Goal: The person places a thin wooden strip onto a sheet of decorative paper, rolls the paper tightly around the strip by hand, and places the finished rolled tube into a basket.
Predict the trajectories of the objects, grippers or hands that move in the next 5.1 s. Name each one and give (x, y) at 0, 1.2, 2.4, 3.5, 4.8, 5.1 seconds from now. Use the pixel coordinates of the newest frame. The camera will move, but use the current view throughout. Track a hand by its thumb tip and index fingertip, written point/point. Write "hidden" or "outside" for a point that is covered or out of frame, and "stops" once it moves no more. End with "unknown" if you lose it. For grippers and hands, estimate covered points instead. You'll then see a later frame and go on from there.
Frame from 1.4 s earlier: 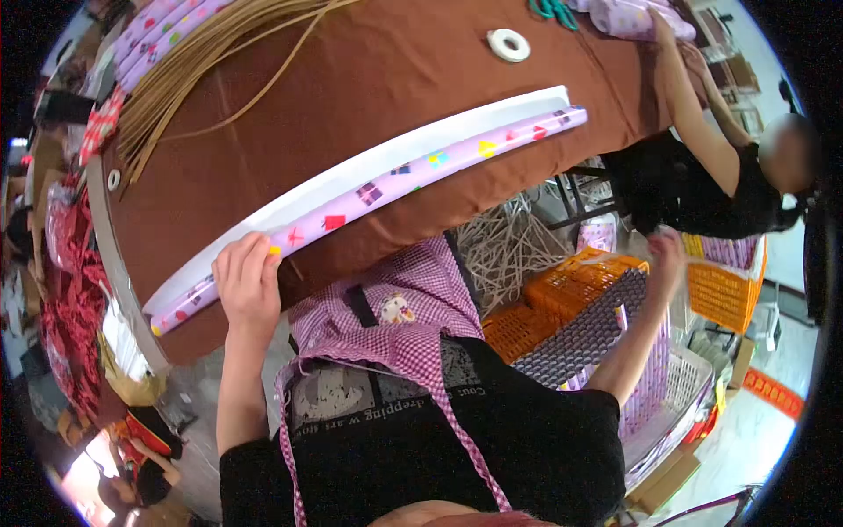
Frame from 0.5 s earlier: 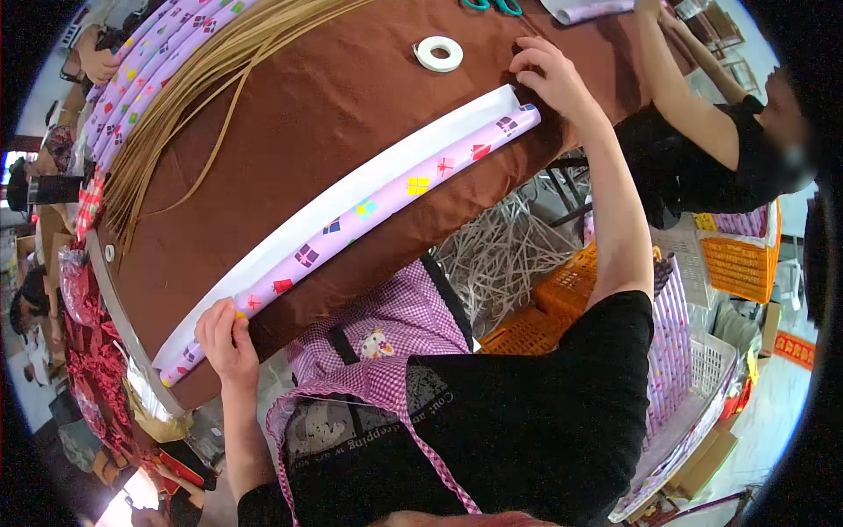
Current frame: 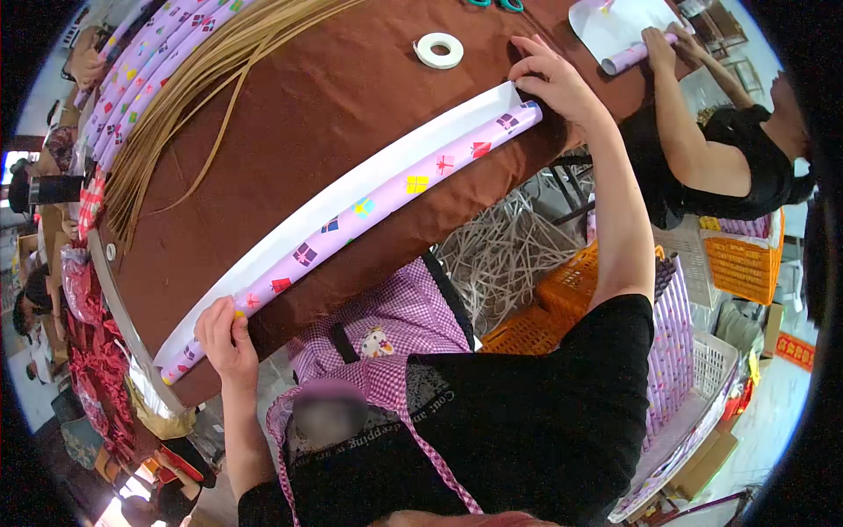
purple patterned wrapping paper roll: (336, 221) (334, 213) (301, 244) (225, 309) (232, 299) (227, 309)
thin wooden strip: (248, 71) (248, 71) (248, 71) (221, 142) (257, 153) (250, 146)
left hand: (238, 316)/(230, 302) (238, 311)/(231, 299) (246, 312)/(232, 299) (243, 326)/(231, 311) (238, 326)/(234, 319) (196, 351)/(182, 345)
right hand: (521, 82)/(514, 75) (535, 60)/(528, 59) (422, 131)/(399, 133) (133, 213)/(134, 201) (171, 239)/(168, 237) (169, 239)/(166, 236)

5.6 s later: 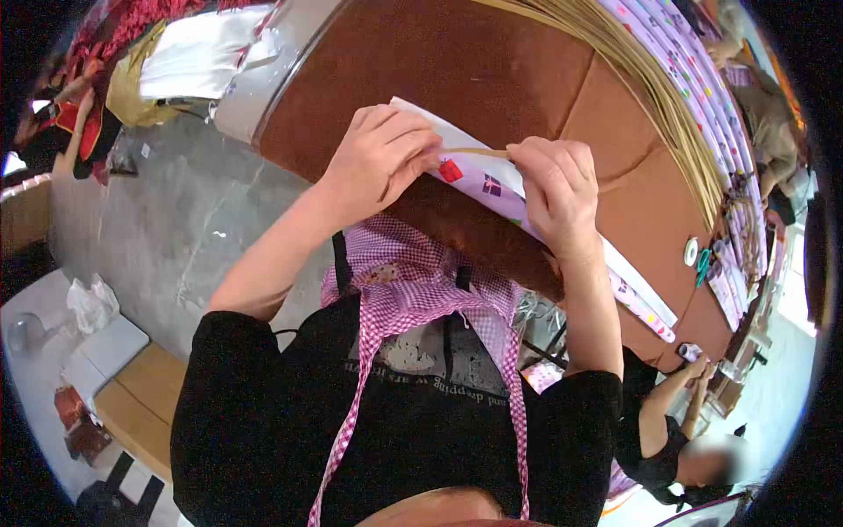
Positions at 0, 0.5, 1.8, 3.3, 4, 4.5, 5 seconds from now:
purple patterned wrapping paper roll: (553, 235) (550, 232) (543, 219) (541, 214) stops
thin wooden strip: (630, 169) (612, 167) (580, 115) (567, 114) (568, 141) (567, 154) (564, 168)
left hand: (430, 162)/(434, 143) (432, 166)/(434, 145) (438, 184)/(443, 155) (388, 133)/(383, 127) (381, 127)/(370, 126) (379, 121)/(371, 123) (374, 118)/(367, 121)
right hand: (528, 165)/(516, 150) (520, 179)/(510, 165) (482, 157)/(481, 156) (470, 160)/(473, 155) (474, 157)/(468, 151) stops

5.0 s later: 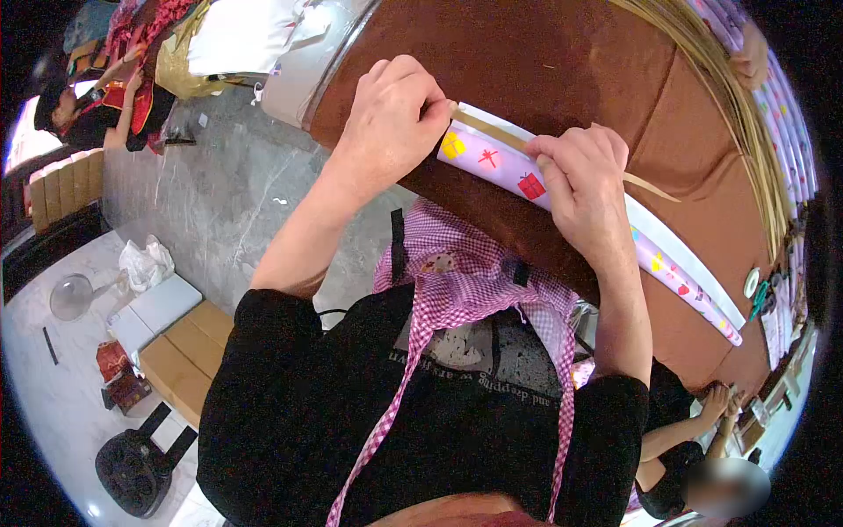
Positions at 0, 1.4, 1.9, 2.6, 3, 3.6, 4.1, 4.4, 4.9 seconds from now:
purple patterned wrapping paper roll: (613, 232) (621, 233) (617, 225) (627, 230) (630, 234) (635, 240) stops
thin wooden strip: (648, 187) (654, 194) (649, 192) (650, 198) (638, 211) (643, 224) stops
left hand: (439, 103)/(431, 106) (467, 160)/(472, 129) (511, 188)/(509, 148) (515, 192)/(527, 155) (516, 193)/(527, 159) (517, 193)/(526, 154) (518, 192)/(523, 151) (517, 192)/(524, 151) (527, 193)/(539, 158)
right hand: (548, 157)/(541, 151) (551, 155)/(541, 150) (548, 159)/(542, 151) (560, 167)/(552, 158) (661, 233)/(655, 222) (679, 256)/(675, 248) stops

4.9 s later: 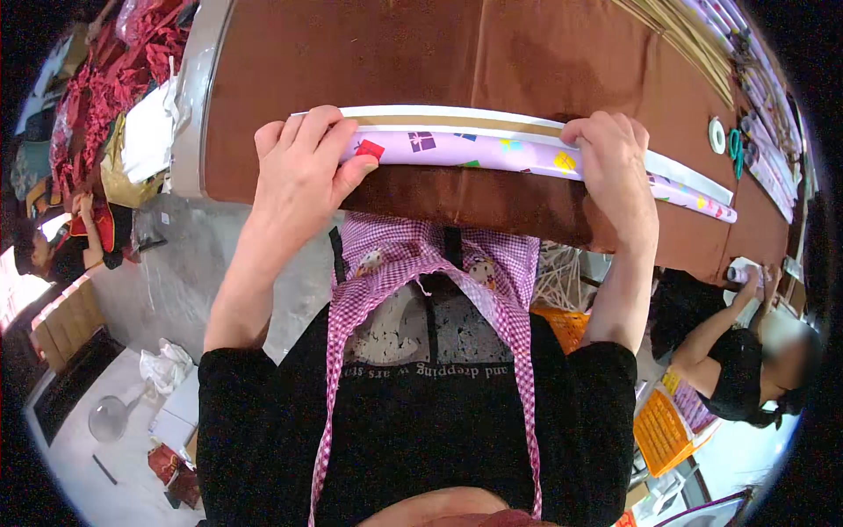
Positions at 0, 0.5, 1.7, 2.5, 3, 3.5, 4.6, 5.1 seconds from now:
purple patterned wrapping paper roll: (514, 148) (535, 154) (570, 158) (569, 162) (574, 161) (581, 155) (504, 139) (476, 136)
thin wooden strip: (514, 126) (539, 130) (577, 136) (577, 138) (580, 136) (600, 139) (510, 120) (474, 113)
left hand: (361, 161)/(354, 125) (454, 162)/(451, 124) (535, 174)/(550, 137) (542, 182)/(552, 138) (545, 178)/(549, 132) (626, 188)/(624, 153) (428, 158)/(446, 119) (547, 170)/(542, 136)
right hand: (585, 137)/(574, 136) (594, 139)/(582, 136) (685, 174)/(677, 169) (677, 168)/(667, 167) (671, 163)/(664, 164) (668, 159)/(661, 159) (565, 131)/(563, 133) (566, 132)/(567, 137)

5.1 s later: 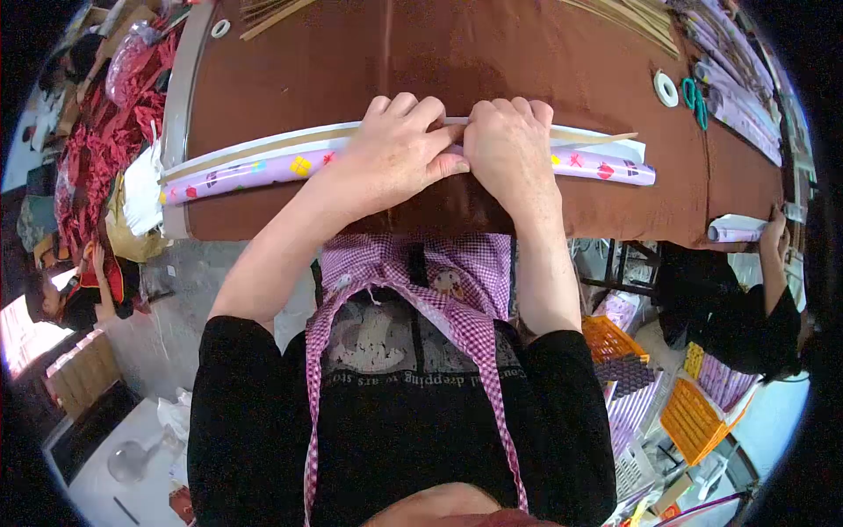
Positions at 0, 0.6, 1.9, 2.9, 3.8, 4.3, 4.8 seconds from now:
purple patterned wrapping paper roll: (389, 150) (387, 150) (412, 154) (442, 146) (438, 151) (441, 153) (420, 154)
thin wooden strip: (382, 130) (385, 129) (416, 131) (433, 129) (436, 129) (442, 129) (423, 128)
left hand: (459, 164)/(451, 134) (452, 171)/(453, 133) (461, 179)/(460, 137) (565, 177)/(564, 141) (571, 182)/(571, 140) (571, 186)/(572, 140) unknown
right hand: (476, 125)/(481, 130) (566, 126)/(556, 124) (612, 147)/(604, 147) (597, 140)/(594, 141) (643, 141)/(640, 135) (644, 150)/(644, 143) (646, 149)/(645, 143)

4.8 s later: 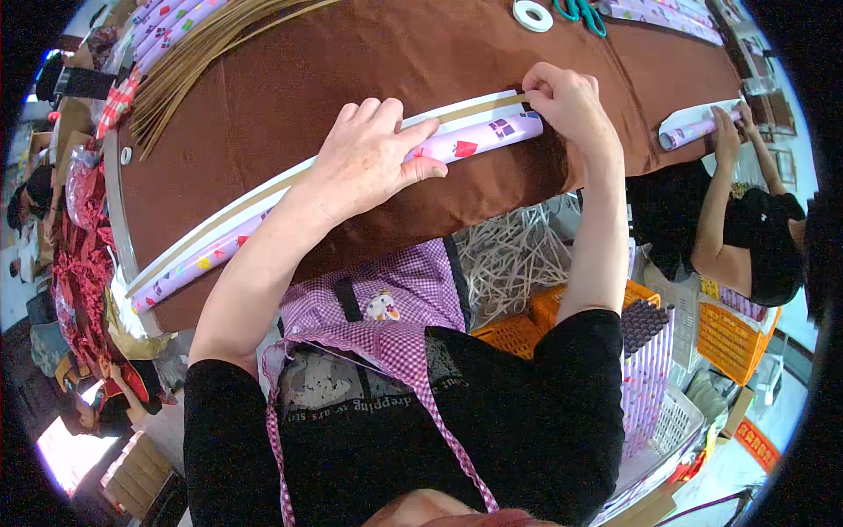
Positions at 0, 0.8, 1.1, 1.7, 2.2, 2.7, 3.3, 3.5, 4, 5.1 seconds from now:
purple patterned wrapping paper roll: (303, 203) (302, 202) (298, 204) (296, 201) (284, 205) (307, 186) (288, 210) (291, 211) (265, 222) (261, 218)
thin wooden strip: (296, 179) (297, 180) (292, 182) (289, 181) (276, 190) (298, 171) (278, 193) (282, 192) (256, 205) (254, 207)
right hand: (534, 91)/(531, 84) (496, 131)/(488, 119) (530, 106)/(525, 95) (484, 116)/(474, 106) (480, 148)/(459, 117) (469, 145)/(448, 116) (488, 142)/(467, 119) (494, 144)/(479, 115) (322, 153)/(313, 145) (306, 162)/(309, 157)

